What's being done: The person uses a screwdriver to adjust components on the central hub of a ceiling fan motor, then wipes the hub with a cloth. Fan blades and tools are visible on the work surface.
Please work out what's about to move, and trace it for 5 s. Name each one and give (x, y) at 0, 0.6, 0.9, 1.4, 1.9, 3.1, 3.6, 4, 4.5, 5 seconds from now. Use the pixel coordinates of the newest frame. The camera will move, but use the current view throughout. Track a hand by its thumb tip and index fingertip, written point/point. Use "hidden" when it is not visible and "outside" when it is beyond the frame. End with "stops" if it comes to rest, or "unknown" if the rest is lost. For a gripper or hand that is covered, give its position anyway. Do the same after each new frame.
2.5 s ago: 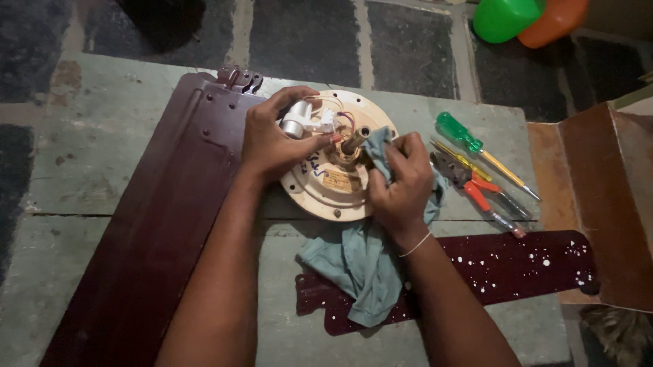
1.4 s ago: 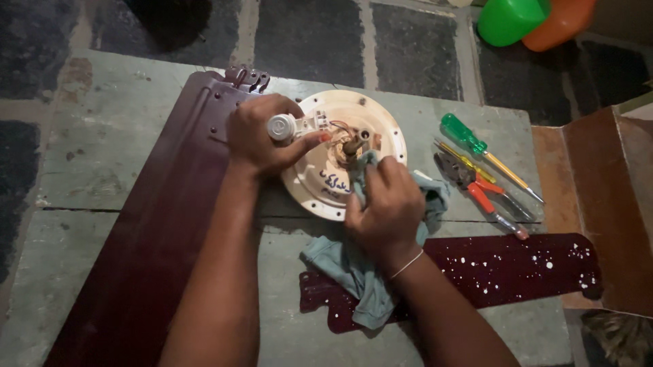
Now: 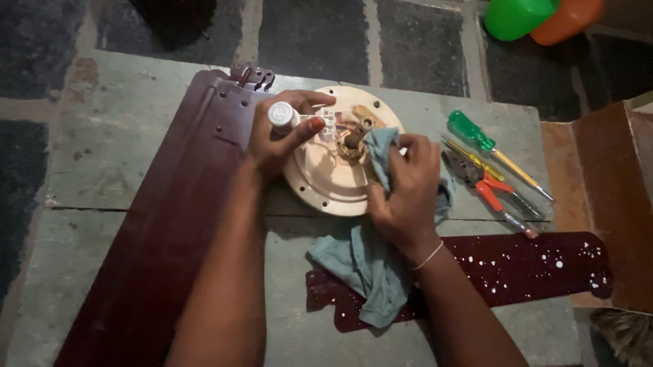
gray-green cloth: (369, 255) (364, 267) (363, 269) (372, 255) (369, 252) (370, 253) (378, 246) (378, 246) (371, 252) (372, 249)
white cylindrical capacitor: (283, 116) (281, 114) (283, 116) (282, 114) (279, 109) (279, 103) stops
left hand: (321, 125)/(312, 131) (320, 119)/(311, 128) (322, 122)/(318, 120) (319, 119)/(313, 127) (315, 114)/(315, 117) (315, 107)/(323, 102) stops
right hand: (375, 185)/(383, 155) (332, 197)/(347, 174) (325, 193)/(342, 165) (387, 180)/(396, 158) (394, 189)/(377, 165) (389, 173)/(387, 154) (412, 155)/(401, 142) (393, 152)/(393, 150) (379, 168)/(377, 159) (377, 171)/(377, 162)

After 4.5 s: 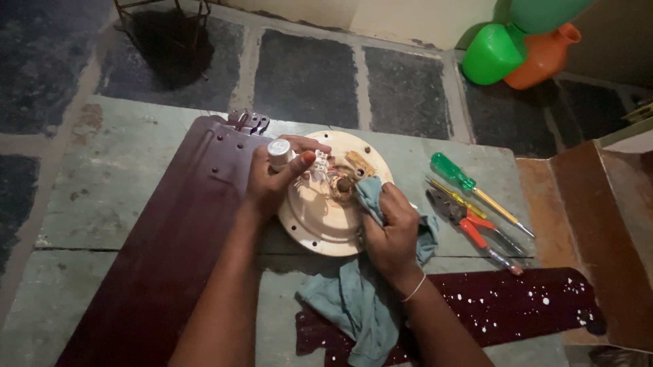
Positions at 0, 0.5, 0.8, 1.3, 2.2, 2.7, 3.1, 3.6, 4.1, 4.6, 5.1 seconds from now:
gray-green cloth: (362, 292) (363, 289) (363, 290) (365, 285) (359, 288) (360, 281) (370, 274) (361, 282) (361, 281) (365, 281) (363, 287)
white cylindrical capacitor: (281, 153) (278, 154) (278, 155) (280, 155) (277, 152) (273, 151) (270, 141) (284, 142) (282, 145) (279, 133) (282, 130)
left hand: (311, 156)/(320, 152) (309, 157)/(320, 152) (309, 156)/(319, 153) (312, 158)/(321, 154) (307, 154)/(319, 152) (304, 153)/(316, 151) (299, 144)/(303, 142) (315, 156)/(312, 145) (313, 157)/(308, 148) (311, 144)/(302, 147) (301, 143)/(302, 145)
right hand: (368, 210)/(365, 201) (366, 213)/(365, 204) (356, 218)/(361, 207) (374, 207)/(368, 194) (368, 203)/(368, 200) (378, 195)/(373, 180) (433, 177)/(417, 174) (371, 210)/(366, 186) (370, 205)/(372, 184) (392, 199)/(392, 179) (375, 215)/(370, 194)

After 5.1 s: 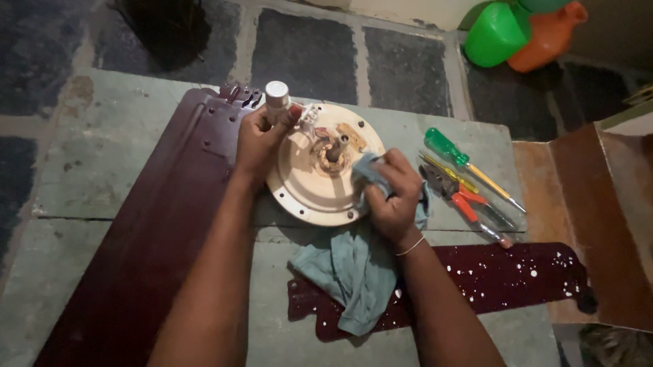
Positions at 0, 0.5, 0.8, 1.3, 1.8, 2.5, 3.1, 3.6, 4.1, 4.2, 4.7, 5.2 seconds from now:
gray-green cloth: (357, 260) (352, 270) (348, 274) (362, 257) (357, 270) (358, 260) (357, 250) stops
small yellow screwdriver: (449, 173) (449, 173) (449, 173) (449, 173) (449, 173) (449, 173) (449, 173) (441, 169) (454, 164) (459, 161) (401, 178) (391, 183)
white cylindrical capacitor: (276, 99) (279, 100) (279, 99) (280, 100) (279, 100) (274, 105) (272, 101) (265, 102) (270, 102) (270, 103) (273, 102) (277, 122)
left hand: (296, 111)/(298, 116) (298, 113)/(302, 116) (297, 111)/(301, 119) (297, 115)/(301, 121) (297, 112)/(299, 123) (288, 112)/(297, 109) (284, 102)/(296, 108) (272, 93)/(300, 107) (276, 93)/(302, 107) (277, 93)/(303, 108) (280, 96)/(302, 105) (303, 116)/(306, 123)
right hand: (370, 186)/(364, 165) (327, 206)/(332, 186) (306, 229)/(309, 205) (401, 178)/(401, 165) (344, 224)/(347, 201) (375, 164)/(377, 154) (435, 151)/(441, 148) (440, 163)/(443, 162) (474, 148)/(471, 132) (476, 143)/(479, 124) (382, 163)/(381, 143) (372, 166)/(371, 160)

